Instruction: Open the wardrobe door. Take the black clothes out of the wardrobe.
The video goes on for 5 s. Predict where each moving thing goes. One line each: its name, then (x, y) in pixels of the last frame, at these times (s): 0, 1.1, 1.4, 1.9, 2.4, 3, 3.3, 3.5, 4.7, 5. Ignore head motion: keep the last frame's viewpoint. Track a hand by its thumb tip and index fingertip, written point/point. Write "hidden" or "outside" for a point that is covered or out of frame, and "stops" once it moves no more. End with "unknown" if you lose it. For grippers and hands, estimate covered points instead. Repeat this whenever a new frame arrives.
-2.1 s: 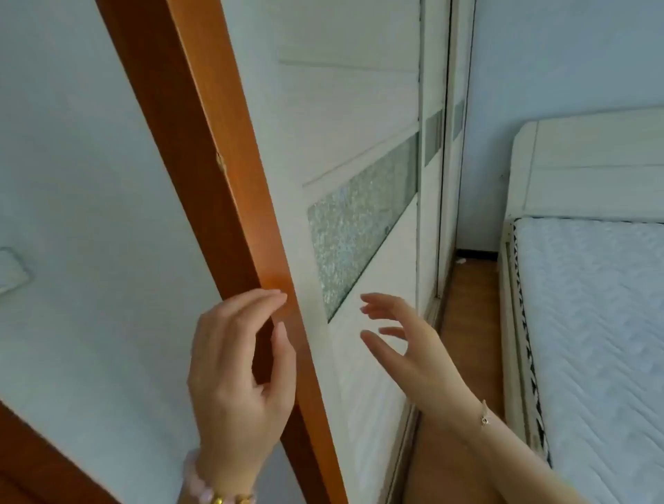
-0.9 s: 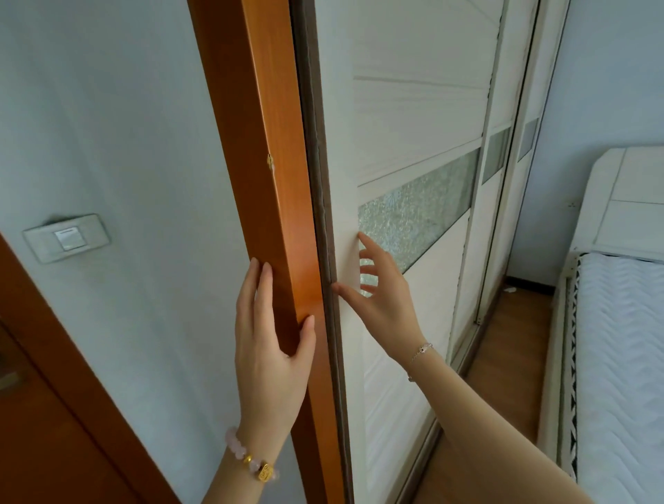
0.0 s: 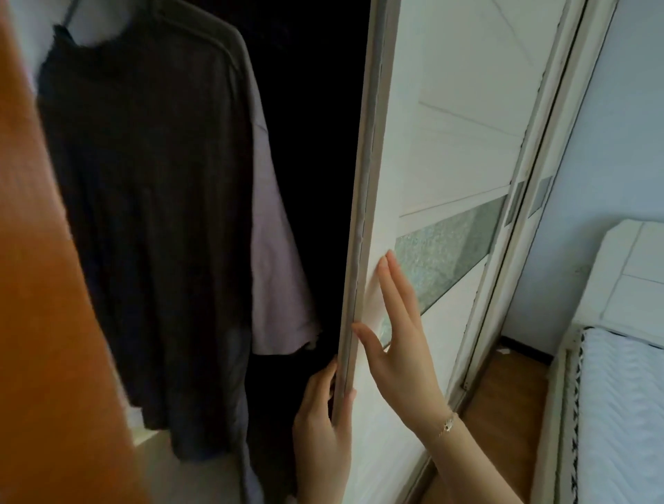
white sliding wardrobe door: (448, 249) (500, 220) (508, 214) (512, 210) (503, 227) stops
black Li-Ning shirt on blue hanger: hidden (404, 185) (404, 185) (404, 185) (404, 185) (404, 185) (404, 185) (344, 155) (358, 117) (357, 151)
black pants on purple hanger: hidden (403, 222) (403, 222) (403, 222) (403, 222) (403, 222) (371, 157) (362, 157) (362, 144) (352, 179)
left hand: (361, 386)/(342, 350) (443, 308)/(433, 290) (459, 292)/(446, 277) (470, 279)/(461, 269) (485, 252)/(473, 244) (335, 50)/(316, 3) (339, 52)/(318, 32) (305, 51)/(274, 44) (294, 10)/outside (311, 73)/(315, 51)
right hand: (355, 320)/(381, 258) (446, 260)/(462, 223) (457, 250)/(473, 218) (474, 238)/(488, 211) (476, 212)/(470, 194) (348, 72)/(338, 61) (335, 74)/(331, 76) (330, 79)/(323, 77) (331, 42)/(327, 35) (332, 89)/(328, 85)

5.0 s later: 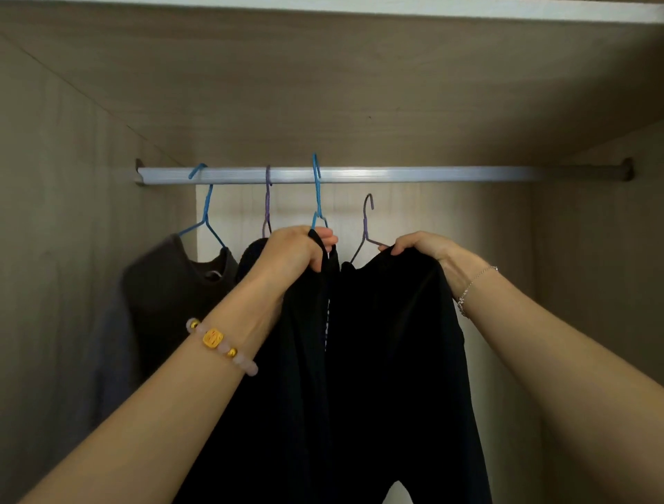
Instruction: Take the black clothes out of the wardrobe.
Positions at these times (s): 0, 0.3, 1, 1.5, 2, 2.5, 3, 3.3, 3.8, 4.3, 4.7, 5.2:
black Li-Ning shirt on blue hanger: (296, 379) outside outside hidden hidden hidden hidden hidden hidden hidden hidden hidden
black pants on purple hanger: (399, 379) outside hidden hidden hidden hidden hidden hidden hidden hidden hidden hidden
left hand: (316, 263)/(334, 238) (342, 414)/(371, 374) outside unknown
right hand: (392, 257)/(380, 256) (443, 377)/(422, 363) unknown

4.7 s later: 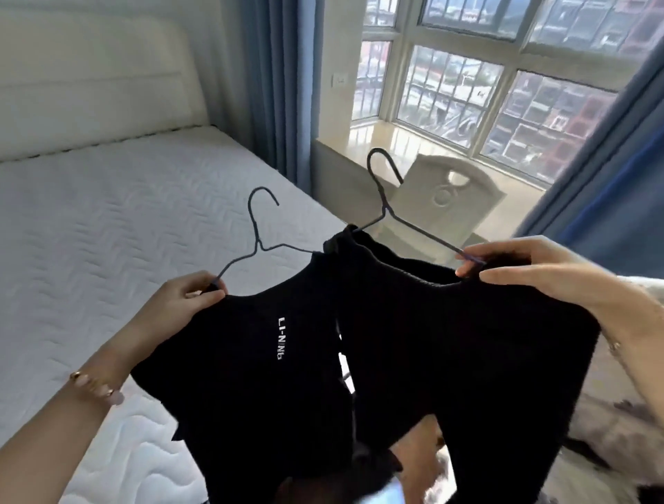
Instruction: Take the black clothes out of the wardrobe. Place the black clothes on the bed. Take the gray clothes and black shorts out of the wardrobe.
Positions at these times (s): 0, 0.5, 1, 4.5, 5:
black Li-Ning shirt on blue hanger: (265, 390) (257, 318) (218, 322) hidden hidden
black pants on purple hanger: (462, 369) (355, 255) (310, 268) hidden hidden
left hand: (226, 293)/(230, 297) (190, 247)/(193, 255) (172, 264)/(158, 256) unknown
right hand: (475, 275)/(453, 258) (341, 201)/(332, 201) (298, 209)/(290, 200) unknown

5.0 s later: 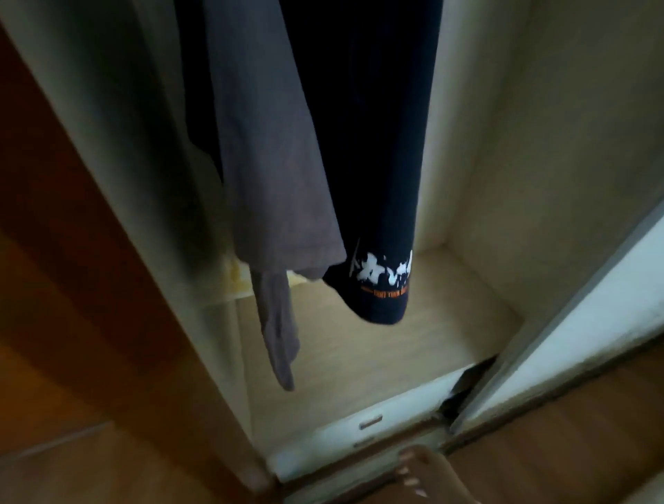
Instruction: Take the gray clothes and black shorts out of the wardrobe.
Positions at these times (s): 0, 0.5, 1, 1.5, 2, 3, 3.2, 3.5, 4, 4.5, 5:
gray cat T-shirt on blue hanger: (265, 156) (265, 156) (237, 115) (200, 105) (196, 97) (278, 353) (291, 393) (307, 392) (289, 393) outside hidden
dark printed shorts on purple hanger: (368, 156) (368, 156) (328, 96) (315, 89) (339, 92) (395, 328) (407, 366) (436, 393) outside hidden hidden

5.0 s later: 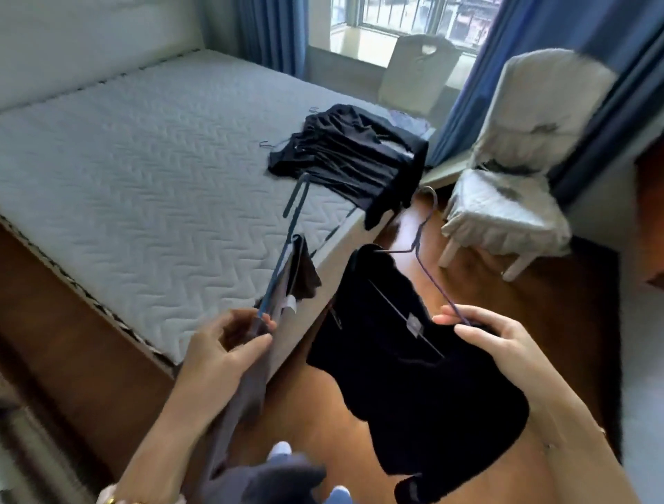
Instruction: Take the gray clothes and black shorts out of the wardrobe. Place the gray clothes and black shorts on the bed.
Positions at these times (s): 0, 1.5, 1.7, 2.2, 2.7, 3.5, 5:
gray cat T-shirt on blue hanger: (249, 405) (266, 268) (246, 277) (235, 281) (224, 287) stops
dark printed shorts on purple hanger: (415, 379) (352, 152) (315, 164) (284, 193) (288, 204) (291, 215) (303, 213)
left hand: (275, 337)/(278, 325) (212, 204)/(218, 198) (177, 210)/(182, 210) (154, 201)/(150, 202) (276, 242)/(278, 241) (344, 217)/(344, 221) (352, 217)/(347, 216)
right hand: (455, 331)/(438, 321) (334, 121)/(330, 122) (293, 128)/(291, 130) (245, 143)/(237, 145) (318, 188)/(315, 194) (352, 200)/(342, 192) (369, 186)/(370, 185)

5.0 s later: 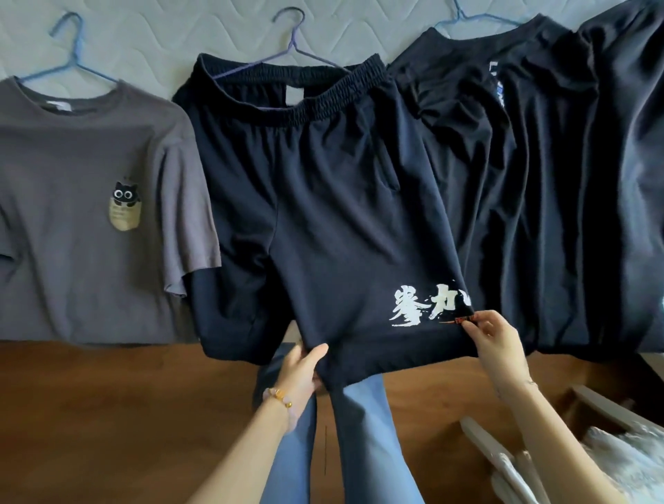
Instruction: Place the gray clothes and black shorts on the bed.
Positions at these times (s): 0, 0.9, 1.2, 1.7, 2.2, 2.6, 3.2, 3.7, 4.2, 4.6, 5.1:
gray cat T-shirt on blue hanger: (88, 218) (88, 218) (88, 218) (88, 218) (88, 218) (88, 218) (98, 233) (79, 156) (81, 170) (79, 177) (42, 180)
left hand: (328, 348)/(330, 333) (196, 300)/(205, 300) (206, 294)/(219, 292) (174, 341)/(171, 345) (88, 320)/(88, 316) outside outside outside outside outside outside
right hand: (463, 322)/(466, 324) (259, 320)/(275, 323) (268, 328)/(264, 331) (291, 339)/(295, 343) (214, 270)/(218, 260) (132, 147)/(147, 130) (167, 107)/(180, 108) (154, 3)/(167, 6) (139, 96)/(146, 72) (120, 190)/(121, 158) (121, 195)/(120, 163)

